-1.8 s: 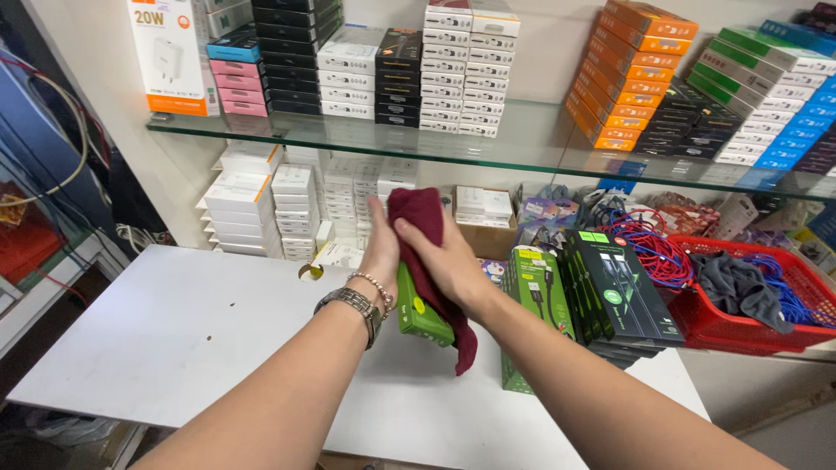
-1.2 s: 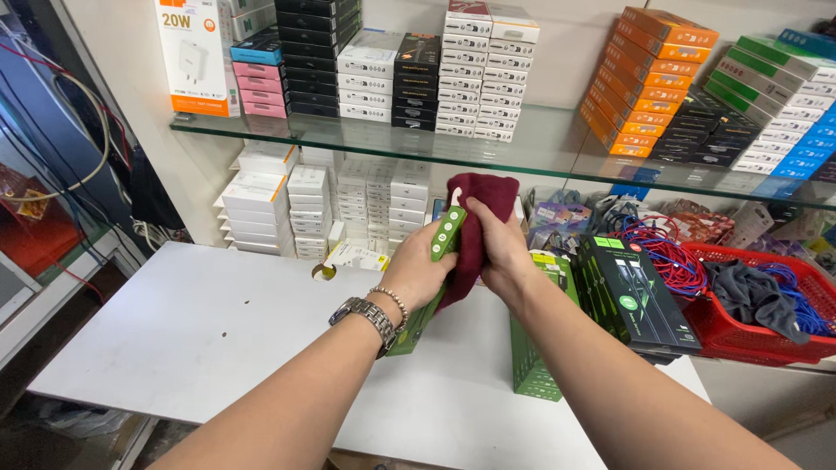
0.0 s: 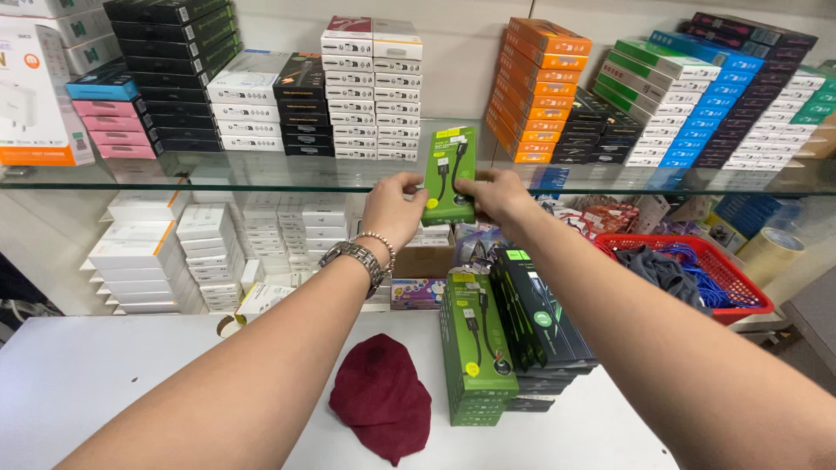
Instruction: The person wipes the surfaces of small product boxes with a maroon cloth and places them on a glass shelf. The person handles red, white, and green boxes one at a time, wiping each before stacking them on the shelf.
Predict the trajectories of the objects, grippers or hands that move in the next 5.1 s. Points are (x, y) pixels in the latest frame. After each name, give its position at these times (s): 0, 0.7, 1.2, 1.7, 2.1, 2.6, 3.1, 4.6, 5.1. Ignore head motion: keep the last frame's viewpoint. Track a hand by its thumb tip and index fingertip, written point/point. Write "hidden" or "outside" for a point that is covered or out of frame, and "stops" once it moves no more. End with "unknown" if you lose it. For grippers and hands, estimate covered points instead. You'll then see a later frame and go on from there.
maroon cloth: (381, 396) (381, 396) (381, 396) (381, 396) (391, 392) (439, 401) (480, 337) (365, 282) (360, 294)
green cable box: (451, 175) (437, 133) (437, 126) (431, 139) stops
green cable box: (478, 329) (478, 329) (478, 329) (478, 329) (478, 329) (468, 312) (423, 303) (297, 321) (295, 332)
left hand: (426, 191)/(419, 178) (422, 158)/(425, 153) (427, 157)/(425, 146) (400, 225)/(401, 220) (380, 302)/(379, 304) (463, 296)/(435, 316) (431, 280)/(441, 282) (322, 248)/(317, 246) (294, 306)/(312, 304)
right hand: (457, 183)/(461, 179) (450, 168)/(453, 146) (444, 152)/(452, 125) (428, 216)/(435, 206) (371, 414)/(382, 354) (418, 381)/(421, 352) (481, 319)/(484, 287) (341, 266)/(348, 250) (322, 290)/(347, 259)

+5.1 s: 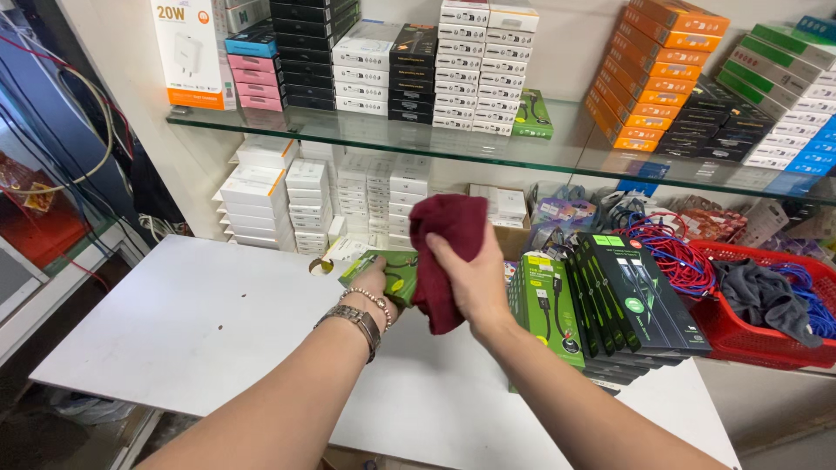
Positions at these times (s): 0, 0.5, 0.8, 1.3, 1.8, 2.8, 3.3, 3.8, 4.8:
maroon cloth: (444, 255) (460, 266) (495, 237) (485, 268) (408, 288) (480, 256) (435, 294) (426, 361) (440, 330)
green cable box: (389, 274) (434, 312) (447, 309) (430, 308) (344, 258) (437, 279) (392, 229) (391, 259) (552, 121)
left hand: (382, 257)/(395, 260) (441, 257)/(429, 264) (465, 274)/(448, 260) (450, 276)/(437, 262) (319, 246)/(336, 258) (451, 244)/(439, 241) (380, 198)/(367, 203) (378, 241)/(354, 235) (538, 148)/(533, 137)
right hand: (428, 236)/(448, 215) (446, 238)/(458, 226) (482, 217)/(503, 213) (483, 228)/(476, 237) (392, 283)/(409, 251) (488, 214)/(454, 225) (428, 254)/(408, 264) (433, 383)/(438, 330) (565, 142)/(568, 144)

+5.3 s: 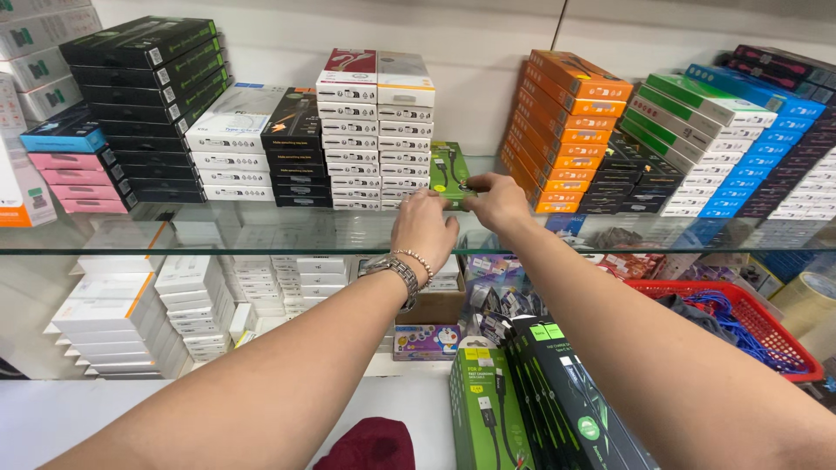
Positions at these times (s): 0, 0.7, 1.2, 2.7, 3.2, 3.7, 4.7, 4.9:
maroon cloth: (370, 448) (370, 448) (370, 448) (370, 448) (353, 395) (346, 410) (439, 307) (399, 311)
green cable box: (490, 409) (490, 409) (498, 426) (316, 410) (273, 433) (279, 329) (327, 451) (334, 454)
left hand: (453, 221)/(445, 207) (464, 233)/(464, 232) (491, 357)/(466, 345) (302, 388)/(308, 388) (265, 388)/(287, 368) (264, 291)/(292, 291) (354, 414)/(359, 379) (372, 407)/(365, 382)
right hand: (467, 203)/(472, 182) (476, 219)/(497, 193) (501, 342)/(504, 331) outside/(388, 419) (341, 408)/(373, 353) outside/(337, 407) (405, 325)/(408, 298) (373, 337)/(391, 305)

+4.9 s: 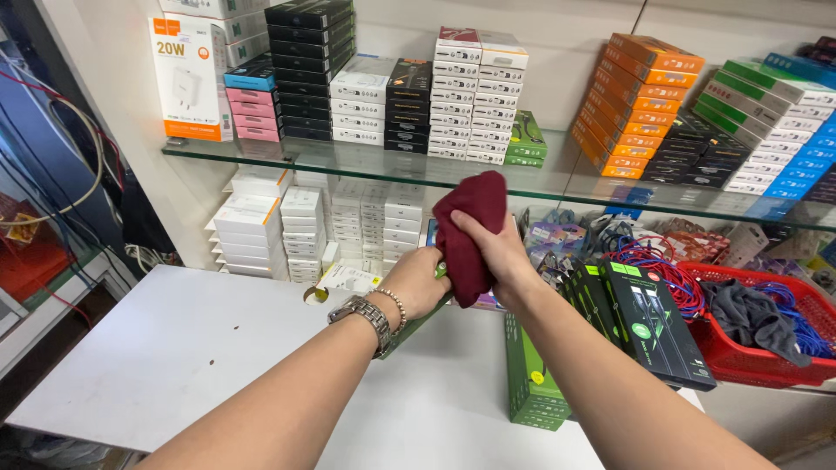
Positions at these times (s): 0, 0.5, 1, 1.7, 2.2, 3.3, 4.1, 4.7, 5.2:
maroon cloth: (468, 235) (478, 230) (478, 291) (442, 344) (450, 385) (450, 385) (450, 385) (450, 385) (443, 386)
green cable box: (421, 307) (443, 285) (382, 259) (403, 266) (462, 232) (533, 116) (532, 124) stops
green cable box: (536, 359) (536, 359) (536, 359) (536, 359) (536, 359) (536, 359) (536, 359) (525, 333) (393, 281)
left hand: (450, 280)/(445, 266) (445, 230)/(421, 216) (341, 228)/(328, 247) (392, 250)/(401, 254) (455, 256)/(449, 228) (520, 156)/(515, 149) (531, 267)/(520, 279) (524, 332)/(515, 334) (385, 273)/(383, 264)
right hand: (463, 218)/(472, 207) (487, 202)/(465, 213) (461, 270)/(457, 270) (437, 341)/(463, 296) (485, 278)/(474, 264) (540, 148)/(544, 134) (555, 245)/(547, 239) (547, 300)/(533, 303) (441, 418)/(433, 360)

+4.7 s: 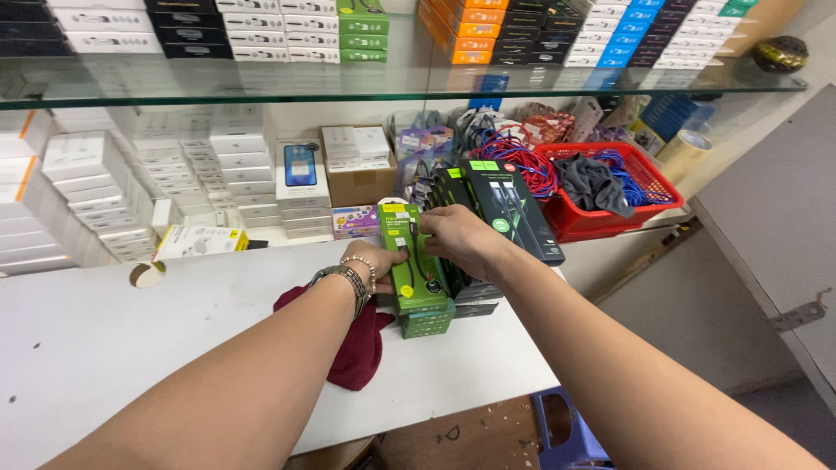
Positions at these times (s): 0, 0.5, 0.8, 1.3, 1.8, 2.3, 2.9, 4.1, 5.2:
maroon cloth: (353, 346) (342, 327) (305, 226) (348, 233) (349, 174) (316, 174) (310, 229) (351, 313) (362, 326)
green cable box: (410, 255) (247, 237) (247, 254) (241, 205) (290, 228) (273, 251) (237, 220) (292, 229) (384, 37)
left hand: (408, 253)/(401, 257) (225, 231)/(224, 220) (206, 233)/(228, 231) (206, 191)/(204, 186) (281, 238)/(265, 190) (273, 241)/(266, 194) (199, 196)/(187, 186) (234, 219)/(250, 220) (364, 52)/(357, 47)
right hand: (420, 219)/(409, 224) (338, 364)/(317, 310) (297, 228)/(302, 179) (332, 228)/(334, 195) (301, 149)/(328, 131) (285, 152)/(323, 122) (258, 232)/(270, 198) (347, 341)/(337, 297) (408, 52)/(414, 45)

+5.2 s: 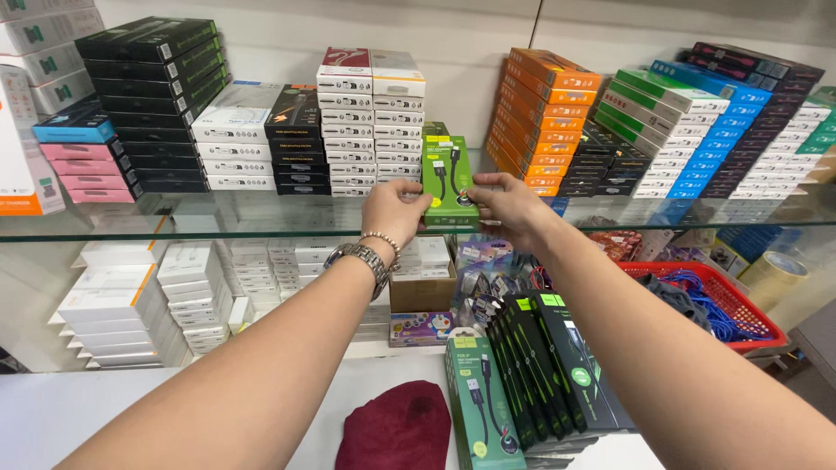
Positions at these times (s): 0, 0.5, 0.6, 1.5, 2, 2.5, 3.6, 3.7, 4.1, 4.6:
maroon cloth: (396, 428) (396, 428) (396, 428) (396, 428) (396, 428) (396, 428) (383, 332) (362, 299) (399, 372) (408, 315)
green cable box: (448, 180) (437, 137) (436, 133) (441, 141) stops
teal-green cable box: (482, 402) (482, 402) (482, 402) (482, 402) (480, 391) (480, 388) (331, 362) (359, 379) (307, 324) (357, 354)
left hand: (430, 196)/(424, 189) (429, 164)/(424, 154) (427, 163)/(424, 152) (471, 256)/(476, 257) (482, 384)/(461, 395) (479, 400)/(472, 404) (306, 326)/(331, 324) (303, 310)/(344, 306) (315, 318)/(310, 302) (362, 362)/(361, 322)
right hand: (469, 193)/(474, 184) (456, 163)/(458, 142) (453, 159)/(455, 141) (487, 252)/(487, 243) (502, 389)/(492, 376) (505, 405)/(508, 393) (349, 322)/(361, 283) (323, 329)/(336, 287) (387, 361)/(387, 340) (395, 278)/(384, 278)

